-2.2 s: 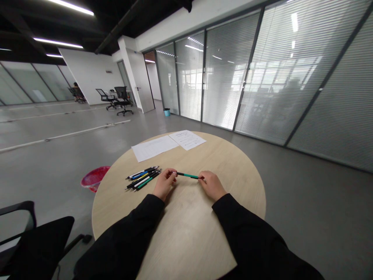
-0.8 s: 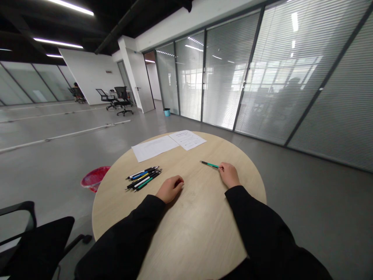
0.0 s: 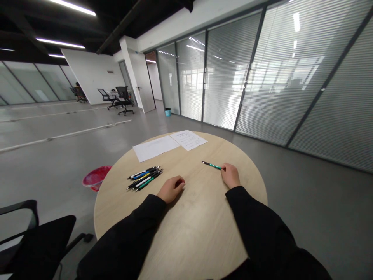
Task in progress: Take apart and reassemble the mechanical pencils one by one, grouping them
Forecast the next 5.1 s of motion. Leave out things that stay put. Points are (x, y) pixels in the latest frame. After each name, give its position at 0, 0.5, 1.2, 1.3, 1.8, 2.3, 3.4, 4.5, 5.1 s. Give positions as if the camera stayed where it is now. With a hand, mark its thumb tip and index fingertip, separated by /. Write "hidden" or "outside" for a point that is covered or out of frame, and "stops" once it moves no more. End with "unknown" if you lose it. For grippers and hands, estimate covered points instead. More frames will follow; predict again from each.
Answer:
white mechanical pencil with black grip: (144, 181) (144, 181) (144, 181) hidden hidden hidden (157, 170) (184, 175) (186, 174)
left hand: (185, 184)/(185, 186) (186, 184)/(185, 185) (168, 177)/(170, 177) (161, 174)/(163, 173) (155, 173)/(157, 172) (155, 173)/(158, 172) (163, 170)/(168, 167) (179, 175)/(177, 174) (175, 174)/(174, 174)
right hand: (223, 169)/(221, 171) (223, 171)/(221, 168) (214, 171)/(211, 167) (210, 172)/(207, 169) (190, 186)/(186, 182) (190, 188)/(186, 185) (190, 188)/(186, 187) (196, 181)/(191, 173) (200, 175)/(197, 174)

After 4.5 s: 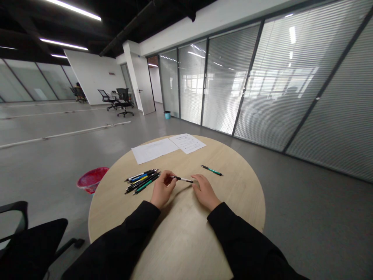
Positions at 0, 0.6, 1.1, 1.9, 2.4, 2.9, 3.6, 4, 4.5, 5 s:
right hand: (194, 185)/(190, 177) (198, 180)/(195, 178) (201, 178)/(199, 176) (202, 178)/(200, 177) stops

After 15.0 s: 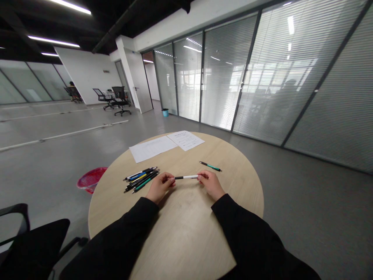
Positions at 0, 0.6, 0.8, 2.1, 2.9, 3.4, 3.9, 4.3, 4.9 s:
left hand: (177, 179)/(174, 180) (176, 178)/(172, 180) (176, 178)/(173, 180) (174, 175)/(169, 188) (175, 176)/(170, 189) (175, 177)/(171, 186) (176, 178)/(174, 183) (175, 177)/(174, 183) (175, 177)/(172, 186)

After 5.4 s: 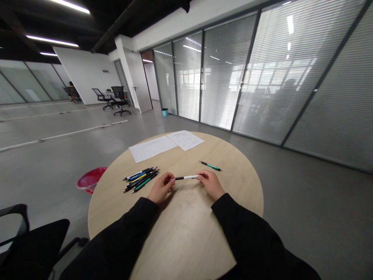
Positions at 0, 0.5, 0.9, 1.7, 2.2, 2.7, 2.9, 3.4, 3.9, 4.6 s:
small metal pencil tip cone: hidden hidden hidden (173, 177) (174, 180) hidden hidden hidden hidden (174, 185)
left hand: (177, 180)/(174, 181) (175, 177)/(171, 187) (174, 176)/(171, 188) (174, 178)/(174, 177) (176, 181)/(175, 181) (174, 177)/(173, 176) (172, 175)/(170, 177) (177, 184)/(176, 185) (176, 187)/(179, 184) (176, 178)/(175, 179)

